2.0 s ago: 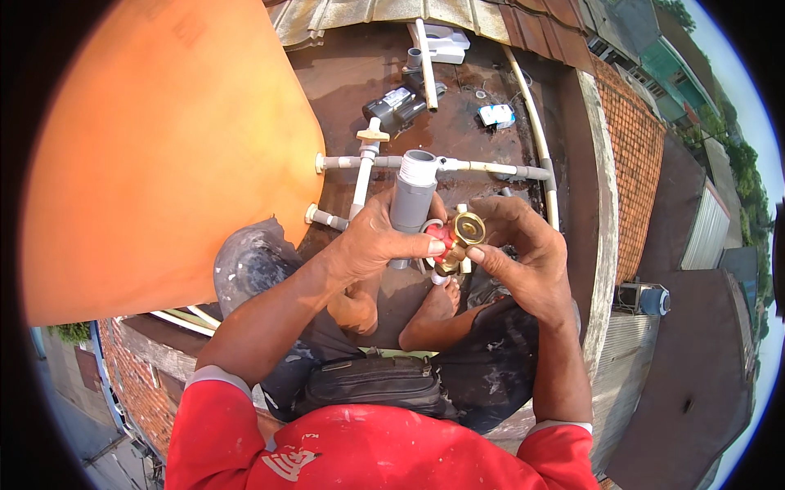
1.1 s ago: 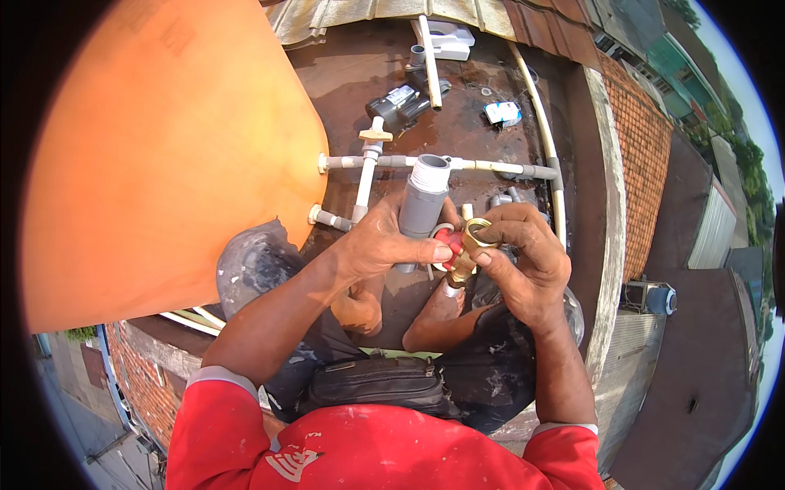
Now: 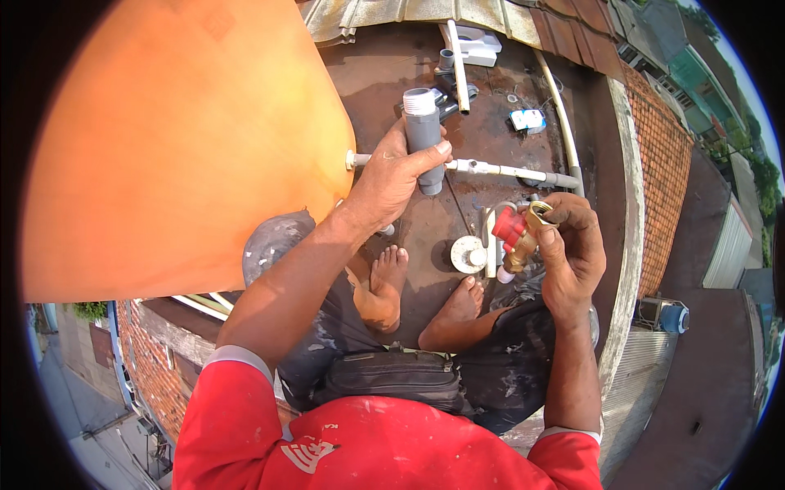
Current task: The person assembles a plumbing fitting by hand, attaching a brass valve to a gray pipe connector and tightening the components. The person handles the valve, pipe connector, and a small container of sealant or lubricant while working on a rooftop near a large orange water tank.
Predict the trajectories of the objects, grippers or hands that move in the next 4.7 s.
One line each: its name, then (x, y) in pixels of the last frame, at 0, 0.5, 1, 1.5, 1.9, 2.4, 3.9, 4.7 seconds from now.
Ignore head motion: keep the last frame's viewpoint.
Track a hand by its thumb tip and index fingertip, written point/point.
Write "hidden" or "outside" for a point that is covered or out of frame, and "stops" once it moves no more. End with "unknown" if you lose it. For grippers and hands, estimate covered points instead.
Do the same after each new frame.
gray threaded pipe connector: (424, 138) (414, 86) (406, 78) (405, 77) (405, 77) (413, 85) (413, 87) (402, 89)
left hand: (444, 145)/(439, 132) (435, 99)/(425, 81) (428, 88)/(420, 68) (427, 86)/(421, 68) (426, 81)/(420, 67) (432, 85)/(430, 78) (431, 84)/(430, 78) (413, 63)/(420, 80)
right hand: (543, 229)/(548, 216) (536, 230)/(542, 218) (533, 227)/(540, 215) (530, 228)/(539, 218) (531, 228)/(540, 218) (531, 229)/(539, 218) (528, 230)/(534, 219) (523, 232)/(530, 215)

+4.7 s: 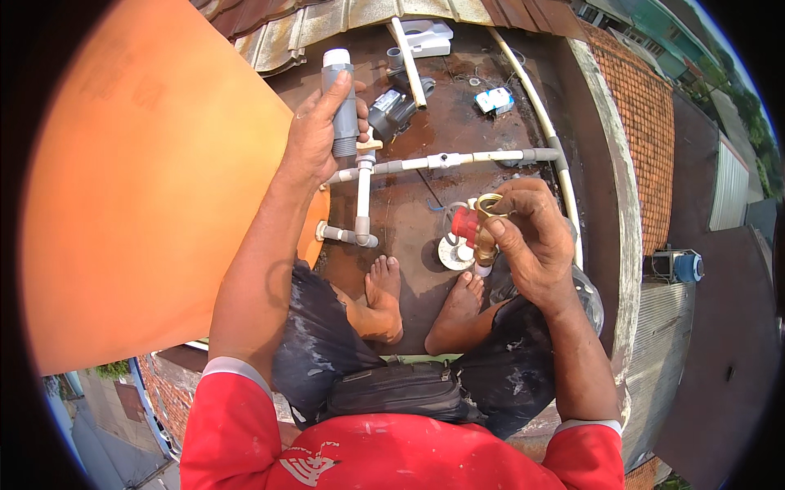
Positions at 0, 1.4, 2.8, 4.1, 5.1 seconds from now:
gray threaded pipe connector: (341, 103) (325, 98) (410, 336) (402, 192) (418, 184)
brass valve with red cap: (478, 229) (532, 212) (459, 277) (446, 265) (445, 286)
left hand: (343, 75)/(359, 88) (334, 73)/(343, 80) (456, 327)/(449, 300) (364, 156)/(422, 147) (427, 192)/(439, 128)
right hand: (491, 223)/(497, 203) (574, 193)/(562, 177) (471, 283)/(468, 221) (443, 272)/(451, 225) (466, 256)/(428, 258)

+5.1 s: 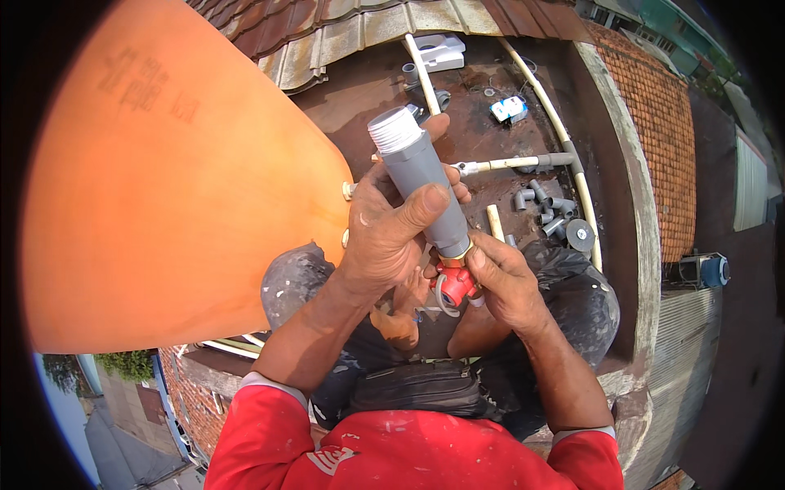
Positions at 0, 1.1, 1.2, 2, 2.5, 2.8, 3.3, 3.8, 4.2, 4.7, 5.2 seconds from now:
gray threaded pipe connector: (423, 181) (449, 169) (442, 171) (406, 196) (433, 197) (445, 215) (449, 200) (436, 196) (431, 198) (427, 251) (430, 200)
brass valve with red cap: (456, 277) (465, 276) (464, 276) (441, 270) hidden hidden hidden hidden hidden hidden hidden
left hand: (427, 185)/(442, 134) (450, 198)/(452, 134) (455, 199)/(447, 134) (415, 144)/(413, 152) (472, 168)/(451, 175) (496, 218)/(471, 205) (489, 187)/(468, 187) (474, 161)/(458, 175) (477, 201)/(456, 187) (486, 308)/(468, 272) (448, 146)/(434, 156)
right hand: (473, 248)/(441, 252) (494, 236)/(442, 242) (490, 238)/(441, 243) (448, 247)/(441, 255) (428, 245)/(435, 236) (424, 263)/(428, 252) (424, 254)/(429, 243) (429, 233)/(440, 227) (418, 242)/(425, 231) (409, 301)/(417, 275) (421, 238)/(439, 231)

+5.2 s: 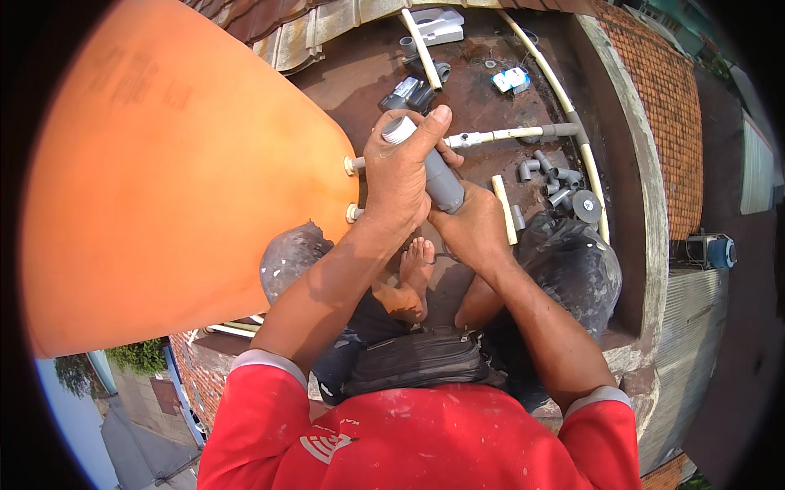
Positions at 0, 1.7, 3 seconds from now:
gray threaded pipe connector: (429, 167) (443, 135) (378, 137)
left hand: (445, 111)/(431, 122) (484, 109)/(463, 125) (395, 78)/(386, 98)
right hand: (423, 207)/(441, 200) (444, 219)/(443, 209) (394, 236)/(425, 177)

